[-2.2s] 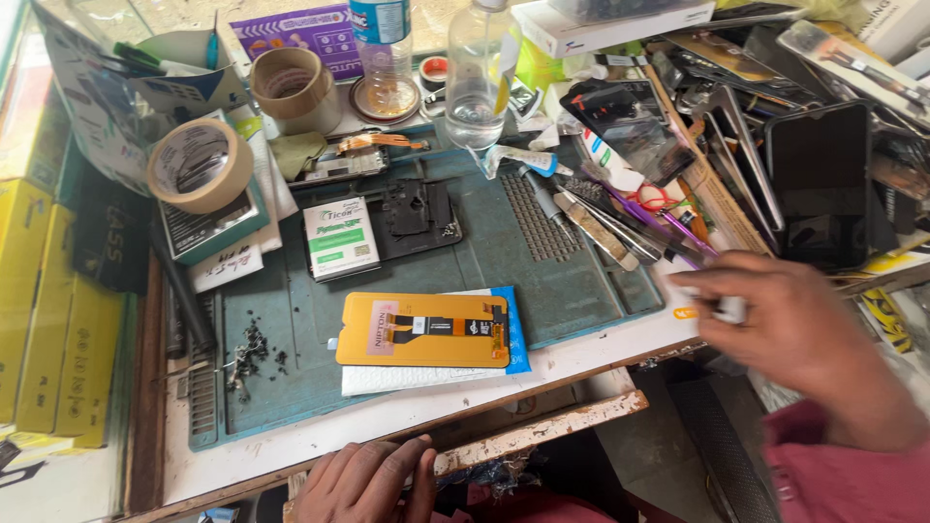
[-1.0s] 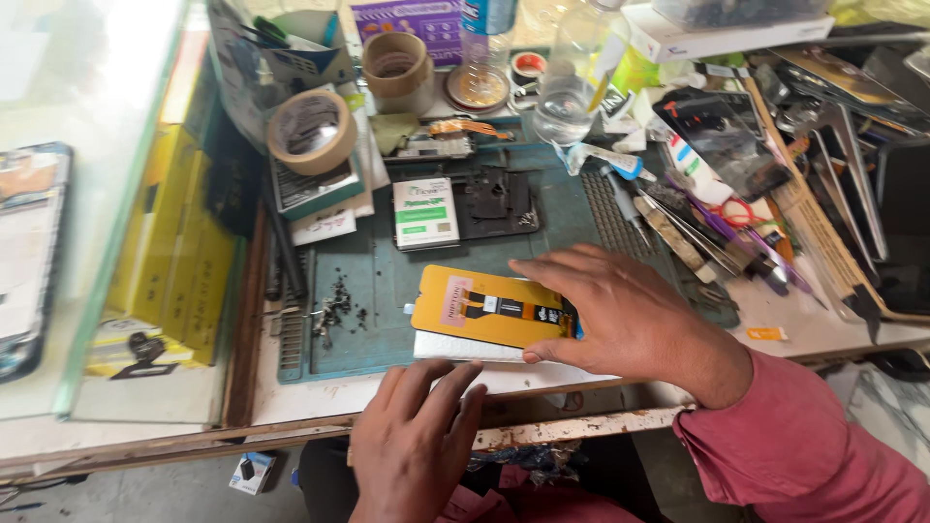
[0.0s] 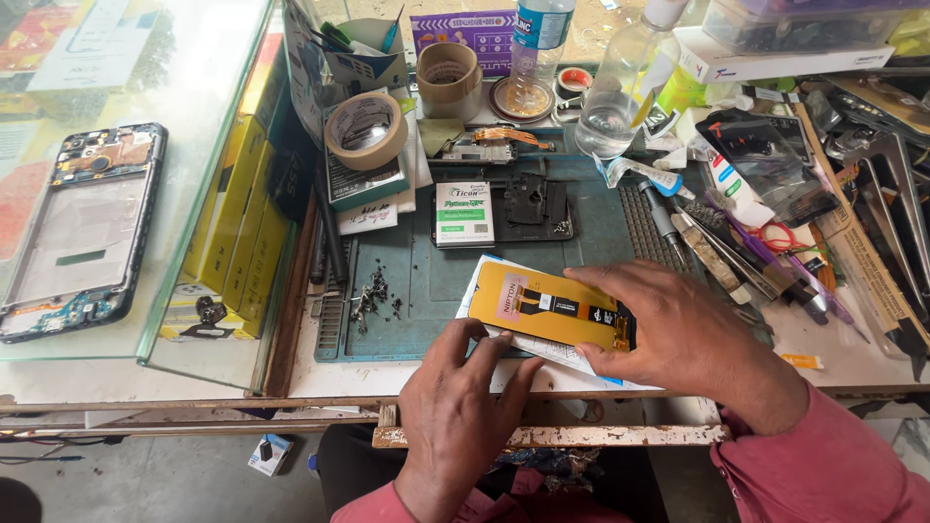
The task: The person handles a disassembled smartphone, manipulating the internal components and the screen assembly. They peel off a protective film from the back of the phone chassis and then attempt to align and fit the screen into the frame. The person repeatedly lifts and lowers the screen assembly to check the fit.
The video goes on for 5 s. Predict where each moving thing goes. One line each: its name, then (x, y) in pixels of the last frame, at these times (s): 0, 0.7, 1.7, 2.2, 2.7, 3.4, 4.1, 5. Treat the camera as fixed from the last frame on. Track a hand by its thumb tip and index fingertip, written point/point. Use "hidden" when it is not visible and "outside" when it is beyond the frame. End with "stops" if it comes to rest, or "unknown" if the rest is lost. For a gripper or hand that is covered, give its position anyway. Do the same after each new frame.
phone chassis with circuit board: (83, 230) (83, 230) (319, 286) (499, 426) (496, 452) (474, 432) (472, 452) (466, 438)
left hand: (533, 366)/(502, 338) (428, 333)/(380, 310) (352, 343)/(275, 226) (518, 430)/(466, 327) (485, 394)/(486, 355) (492, 481)/(452, 346) (498, 492)/(465, 364) (488, 478)/(452, 347)
right hand: (585, 354)/(567, 267) (577, 362)/(562, 268) (582, 382)/(578, 292) (547, 382)/(524, 367) (546, 404)/(522, 376) (575, 378)/(562, 333) (556, 357)/(550, 276) (554, 303)/(544, 269)

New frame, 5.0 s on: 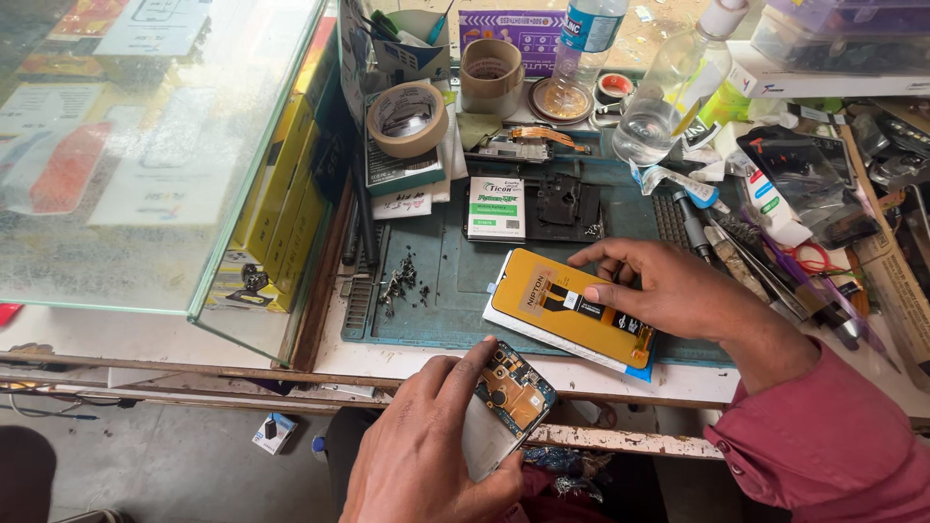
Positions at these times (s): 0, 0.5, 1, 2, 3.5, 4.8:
yellow-backed phone screen assembly: (573, 307) (608, 275) (687, 245) (741, 278) (569, 305) (564, 138)
white and blue screen package: (565, 328) (565, 328) (565, 328) (565, 328) (571, 324) (562, 157)
phone chassis with circuit board: (491, 421) (491, 397) (524, 361) (536, 324) (471, 421) (498, 453)
left hand: (513, 462)/(482, 331) (515, 442)/(479, 314) (542, 399)/(521, 284) (543, 357)/(520, 262) (499, 457)/(474, 383) (524, 499)/(496, 405)
right hand: (582, 297)/(573, 265) (638, 268)/(622, 257) (720, 247)/(689, 214) (777, 278)/(737, 252) (574, 326)/(576, 264) (573, 197)/(585, 116)

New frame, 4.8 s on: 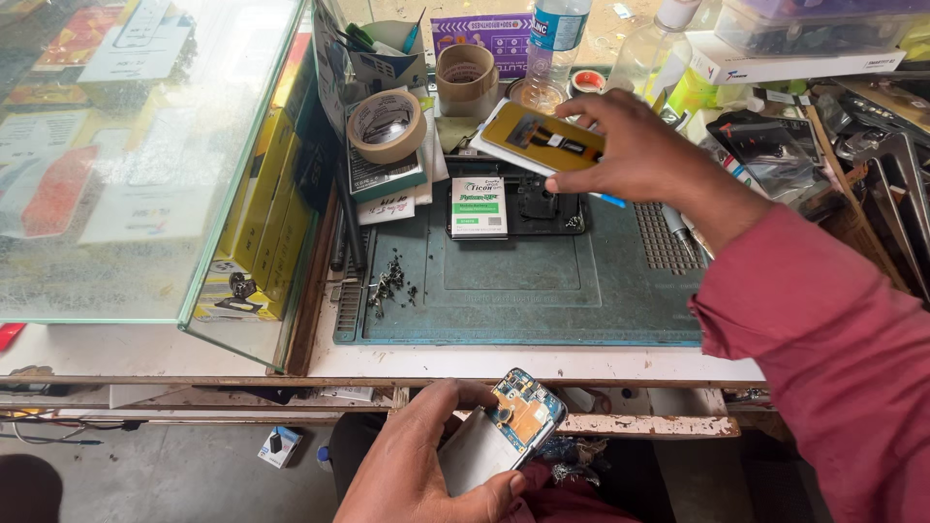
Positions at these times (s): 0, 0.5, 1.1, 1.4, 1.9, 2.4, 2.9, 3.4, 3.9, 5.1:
yellow-backed phone screen assembly: (542, 139) (513, 140) (545, 150) stops
white and blue screen package: (541, 157) (513, 153) (542, 159) stops
phone chassis with circuit board: (491, 442) (487, 436) (513, 358) (578, 338) (602, 364) (539, 323) (487, 294) (501, 302) (530, 301) (559, 393)
small thin metal blade: hidden hidden hidden hidden hidden hidden hidden (750, 306) (767, 314) (644, 293)
left hand: (516, 483)/(488, 398) (512, 481)/(485, 394) (538, 399)/(505, 324) (598, 384)/(563, 284) (622, 433)/(631, 328) (555, 327)/(556, 258) (440, 276)/(498, 242) (457, 279)/(519, 253) (488, 268)/(553, 245) (516, 349)/(596, 342)
right hand: (554, 195)/(562, 118) (519, 183)/(534, 122) (644, 206)/(633, 136) (656, 346)/(636, 278) (663, 349)/(650, 303) (680, 367)/(662, 338) (674, 371)/(661, 355) (777, 327)/(784, 307) (783, 325)/(794, 313) (648, 299)/(646, 284)

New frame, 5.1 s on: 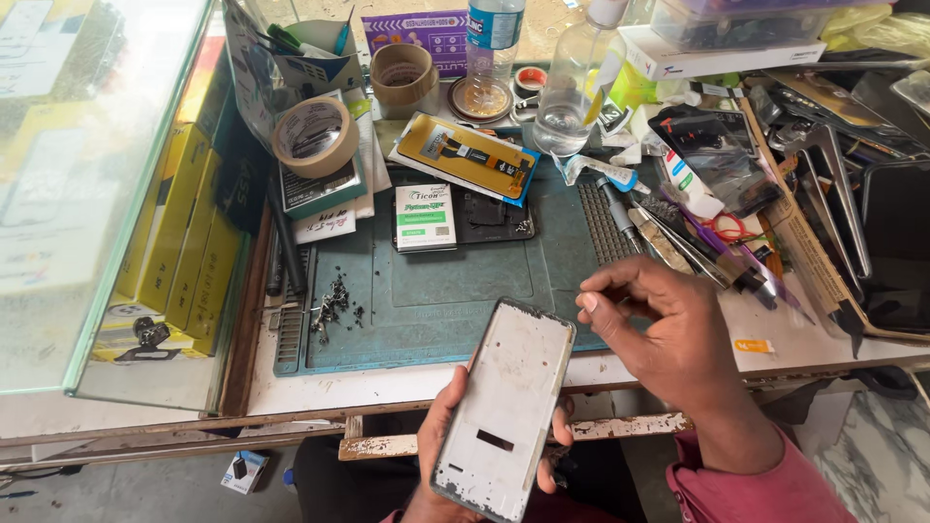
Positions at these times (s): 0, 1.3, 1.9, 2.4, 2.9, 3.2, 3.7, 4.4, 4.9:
small thin metal blade: (584, 301) (552, 319) (545, 319) (543, 321) (541, 320) (534, 316) (529, 314) (531, 319) (501, 395)
left hand: (458, 366)/(540, 352) (476, 374)/(530, 334) (479, 373)/(534, 335) (480, 373)/(534, 335) (479, 372)/(533, 333) (478, 372)/(531, 335) (476, 374)/(529, 337) (476, 370)/(534, 341) (453, 358)/(536, 347)
right hand: (589, 306)/(586, 290) (569, 326)/(563, 313) (556, 327)/(559, 318) (556, 328)/(558, 319) (553, 328)/(558, 321) (547, 326)/(552, 318) (544, 323)/(542, 310) (547, 328)/(546, 315) (526, 401)/(515, 376)

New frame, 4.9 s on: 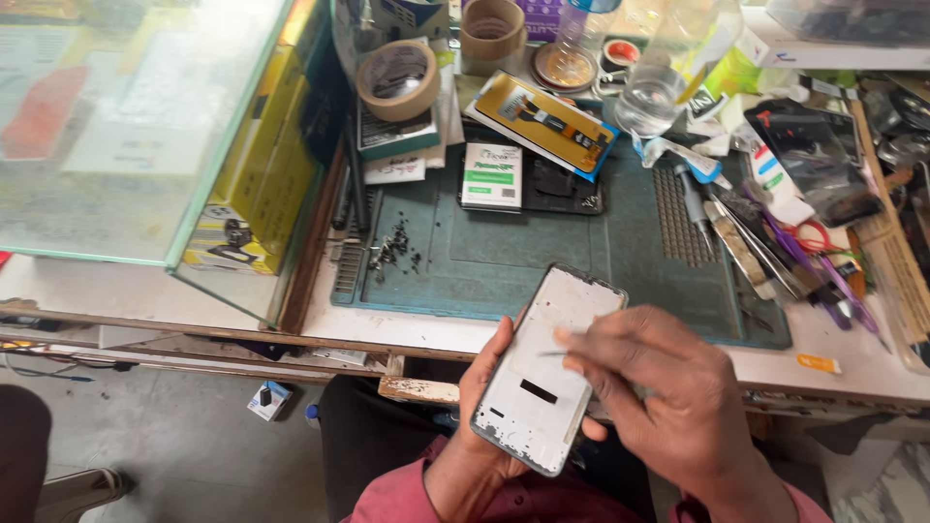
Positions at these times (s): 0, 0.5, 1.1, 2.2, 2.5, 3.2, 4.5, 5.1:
phone chassis with circuit board: (549, 369) (549, 365) (551, 365) (554, 368) (555, 372) (527, 354) (506, 316) (502, 308)
small thin metal blade: (554, 353) (496, 419) (493, 408) (514, 379) (543, 328) (792, 261) hidden hidden
left hand: (503, 317)/(588, 316) (504, 319)/(553, 300) (506, 323)/(554, 302) (506, 326)/(556, 309) (512, 326)/(566, 307) (486, 316)/(548, 287) (446, 300)/(483, 239) (446, 292)/(475, 232)
right hand: (577, 363)/(571, 335) (509, 430)/(522, 410) (506, 418)/(514, 404) (530, 385)/(542, 377) (560, 337)/(569, 333) (804, 266)/(804, 243) (555, 403)/(532, 410) (558, 395)/(533, 401)

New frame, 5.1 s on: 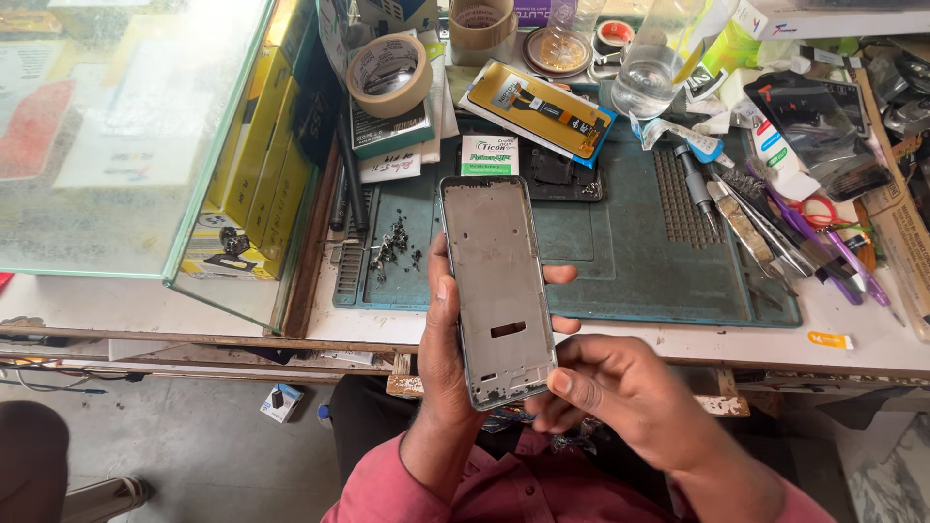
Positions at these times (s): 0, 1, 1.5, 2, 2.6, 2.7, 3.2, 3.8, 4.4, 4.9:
yellow-backed phone screen assembly: (539, 109) (539, 109) (524, 98) (524, 94) (524, 94) (529, 97) (528, 102) (530, 83) (537, 78) (730, 85)
phone chassis with circuit board: (498, 291) (455, 274) (454, 274) (456, 277) (455, 276) (454, 277) (455, 275) (452, 274) (447, 262) (492, 234)
left hand: (438, 277)/(467, 214) (398, 259)/(417, 204) (398, 258)/(421, 199) (400, 261)/(422, 200) (399, 259)/(417, 202) (396, 260)/(418, 203) (398, 256)/(420, 201) (391, 254)/(417, 201) (387, 245)/(422, 195) (446, 216)/(450, 159)
right hand: (561, 377)/(536, 383) (577, 74)/(542, 71) (609, 113)/(589, 102) (620, 124)/(601, 106) (556, 93)/(559, 67) (539, 100)/(546, 66) (533, 136)/(554, 73) (538, 131)/(554, 54) (543, 79)/(538, 70) (784, 66)/(683, 37)

